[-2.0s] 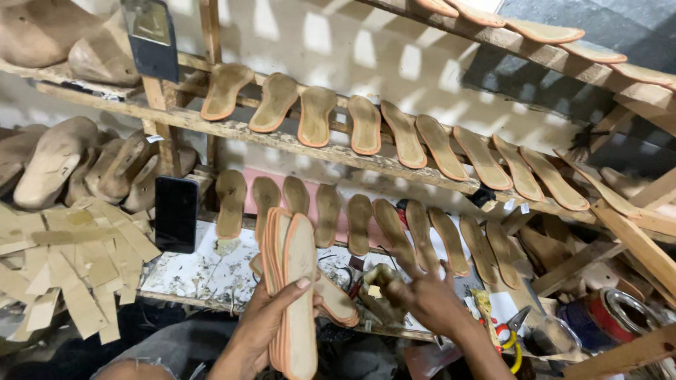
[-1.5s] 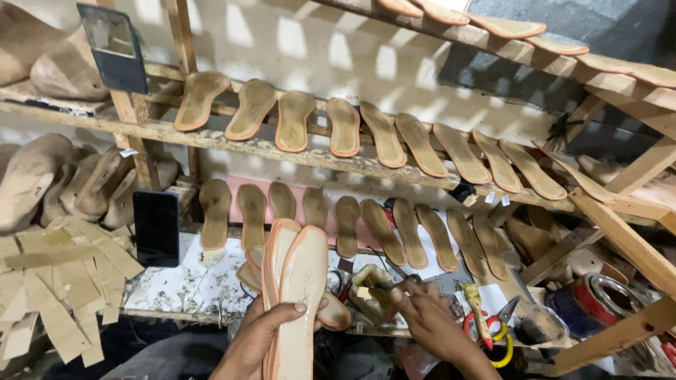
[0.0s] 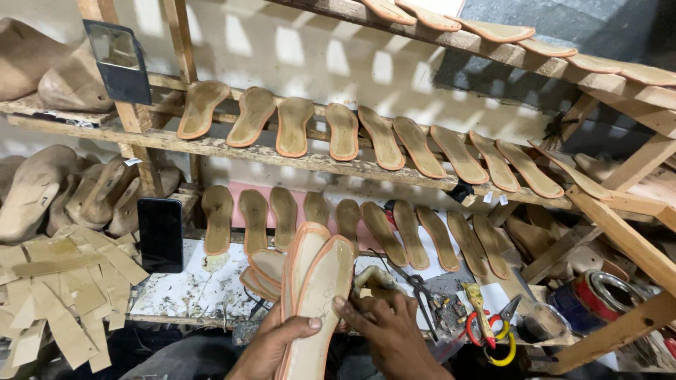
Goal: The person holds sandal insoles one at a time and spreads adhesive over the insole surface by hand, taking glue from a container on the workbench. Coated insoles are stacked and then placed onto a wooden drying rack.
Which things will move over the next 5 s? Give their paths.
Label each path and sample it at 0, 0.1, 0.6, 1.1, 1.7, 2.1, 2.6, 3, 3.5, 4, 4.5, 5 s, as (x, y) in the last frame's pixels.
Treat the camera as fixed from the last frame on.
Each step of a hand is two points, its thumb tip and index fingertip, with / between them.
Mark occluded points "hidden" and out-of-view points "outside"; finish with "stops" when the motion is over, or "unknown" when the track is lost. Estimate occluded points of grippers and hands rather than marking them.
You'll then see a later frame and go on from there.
tan insole with orange rim: (320, 311) (329, 317) (329, 319) (317, 316) (322, 324) (314, 323) (303, 312) (306, 314) (267, 296) (272, 287) (286, 285) (254, 268)
tan insole with orange rim: hidden hidden hidden hidden hidden hidden hidden hidden hidden hidden (240, 273) (302, 266)
small bunch of orange-rimmed insoles: (299, 301) (308, 306) (309, 308) (296, 310) (303, 315) (292, 316) (279, 305) (283, 305) (244, 293) (243, 292) (239, 294) (296, 294)
left hand: (316, 324)/(317, 288) (321, 335)/(324, 289) (326, 328)/(330, 293) (289, 296)/(316, 288) (288, 289)/(334, 298) (297, 303)/(324, 296) (281, 293)/(303, 278) (286, 299)/(314, 292) (246, 284)/(266, 274) (251, 279)/(255, 259) (268, 283)/(251, 257) (301, 289)/(301, 277)
right hand: (373, 321)/(338, 297) (371, 316)/(356, 274) (376, 286)/(342, 256) (357, 329)/(316, 308) (356, 315)/(310, 303) (350, 337)/(301, 347) (350, 351)/(297, 356) (352, 308)/(325, 291) (326, 348)/(291, 338) (331, 327)/(343, 280) (334, 338)/(345, 292) (327, 327)/(340, 268)

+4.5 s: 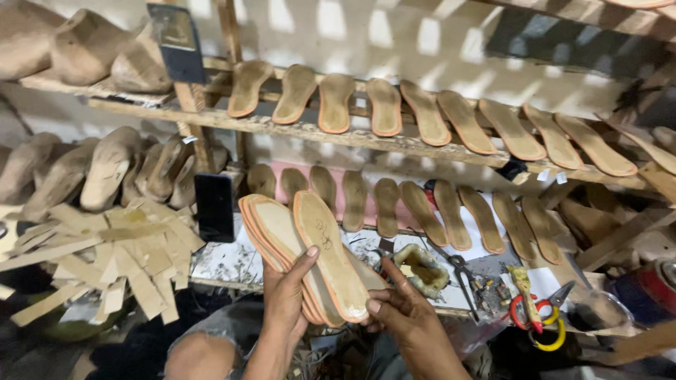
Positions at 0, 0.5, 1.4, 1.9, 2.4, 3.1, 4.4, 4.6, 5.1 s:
tan insole with orange rim: (330, 256) (300, 238) (160, 156) outside hidden hidden hidden hidden hidden
tan insole with orange rim: (287, 243) (344, 239) hidden hidden (321, 224) (311, 256) (379, 279) (374, 279) (367, 278)
small bunch of orange-rimmed insoles: (287, 262) (339, 265) (295, 256) (303, 243) (311, 229) (298, 251) (362, 270) (357, 268) (350, 270)
left hand: (314, 253)/(297, 229) (344, 260)/(343, 250) (316, 240)/(300, 219) (337, 234)/(316, 210) (338, 232)/(311, 205) (314, 244)/(313, 231) (369, 280)/(377, 260) (366, 278)/(377, 257) (358, 274)/(364, 261)
right hand: (375, 308)/(386, 266) (369, 296)/(382, 242) (235, 191)/(237, 154) (102, 88)/(120, 38) outside (411, 274)/(412, 237) (423, 263)/(402, 229) (431, 255)/(402, 223) (420, 256)/(390, 234)

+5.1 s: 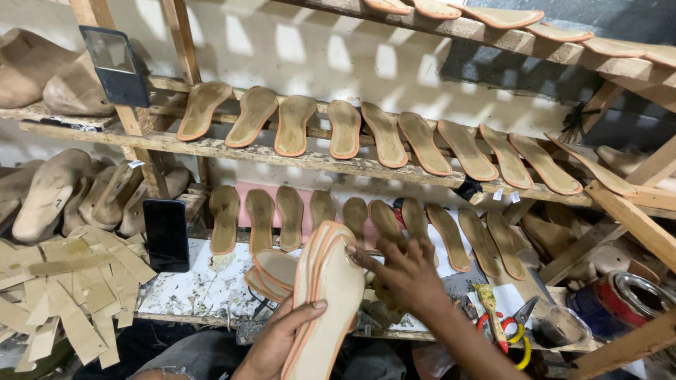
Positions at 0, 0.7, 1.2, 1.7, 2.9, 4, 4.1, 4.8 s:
tan insole with orange rim: (328, 306) (318, 309) (306, 307) (304, 306) (326, 308) (322, 314) (309, 312) (318, 296)
small bunch of orange-rimmed insoles: (311, 298) (303, 304) (288, 300) (288, 301) (307, 295) (304, 308) (292, 304) (296, 282)
left hand: (318, 303)/(326, 287) (312, 298)/(324, 281) (298, 288)/(311, 276) (290, 282)/(306, 277) (311, 316)/(322, 286) (291, 286)/(322, 286) (298, 293)/(311, 284) (300, 310)/(305, 289)
right hand: (383, 280)/(351, 259) (369, 279)/(328, 255) (364, 316)/(328, 283) (346, 315)/(298, 301) (374, 293)/(343, 256) (359, 332)/(319, 308) (346, 353)/(303, 334) (379, 292)/(368, 260)

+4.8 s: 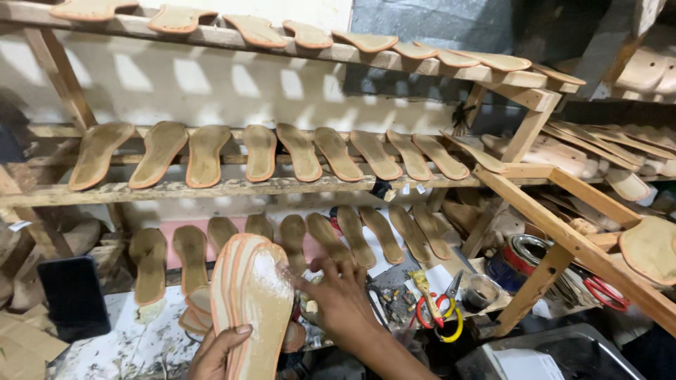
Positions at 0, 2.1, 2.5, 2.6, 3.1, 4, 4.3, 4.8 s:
tan insole with orange rim: (264, 317) outside outside hidden hidden hidden hidden hidden
tan insole with orange rim: hidden hidden (181, 275) (177, 289) (203, 304) (266, 335) (279, 331) (289, 325)
small bunch of orange-rimmed insoles: (239, 308) hidden (167, 284) (163, 296) (193, 306) (259, 338) (266, 331) (274, 323)
right hand: (318, 297)/(302, 269) outside outside outside (297, 307)/(307, 277) (344, 287)/(347, 301) (358, 269)/(344, 296) (349, 291)/(308, 269)

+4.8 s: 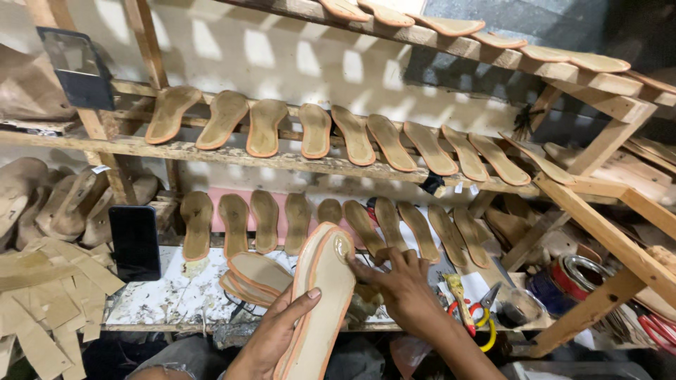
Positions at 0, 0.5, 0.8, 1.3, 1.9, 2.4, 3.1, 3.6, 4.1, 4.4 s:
tan insole with orange rim: (322, 304) (325, 311) (327, 310) (321, 317) (311, 312) (297, 308) (300, 305) (313, 304) (219, 275) (146, 272)
small bunch of orange-rimmed insoles: (308, 300) (311, 306) (312, 308) (306, 314) (295, 309) (279, 307) (279, 301) (293, 299) (189, 282) (89, 289)
left hand: (317, 294)/(328, 279) (317, 292)/(329, 276) (316, 295)/(322, 269) (307, 290)/(320, 270) (288, 281)/(312, 270) (278, 285)/(300, 276) (280, 293)/(293, 268) (299, 312)/(302, 265) (193, 273)/(194, 247) (101, 276)/(63, 258)
right hand: (385, 282)/(348, 253) (381, 286)/(350, 259) (377, 292)/(350, 257) (356, 282)/(321, 261) (357, 287)/(309, 274) (336, 335)/(282, 342) (344, 291)/(307, 268) (351, 257)/(320, 232) (294, 315)/(260, 296) (239, 302)/(251, 249)

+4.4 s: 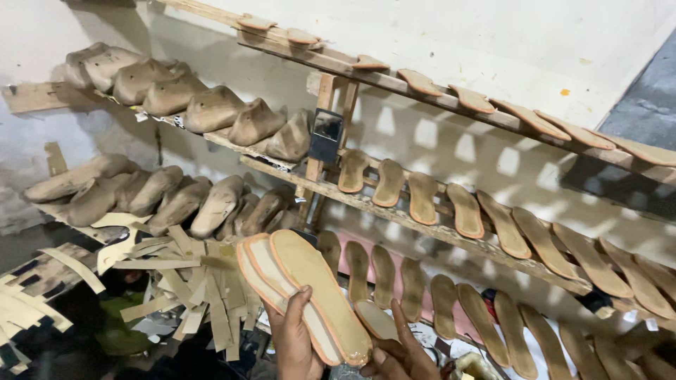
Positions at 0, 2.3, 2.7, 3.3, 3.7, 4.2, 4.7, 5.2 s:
tan insole with orange rim: (320, 296) (178, 9) hidden hidden hidden hidden hidden hidden
small bunch of orange-rimmed insoles: (290, 296) hidden hidden (338, 302) (398, 344) (369, 361) (350, 354) (344, 341)
loose pile of orange-rimmed insoles: (378, 323) (378, 323) (378, 323) (378, 323) (378, 323) (378, 323) (395, 344) (387, 328)
right hand: (378, 352)/(392, 305) (164, 33)/outside (189, 104)/(164, 69) (412, 345)/(438, 279) outside/(455, 352) outside/(495, 367) outside/(420, 331) outside/(409, 320)

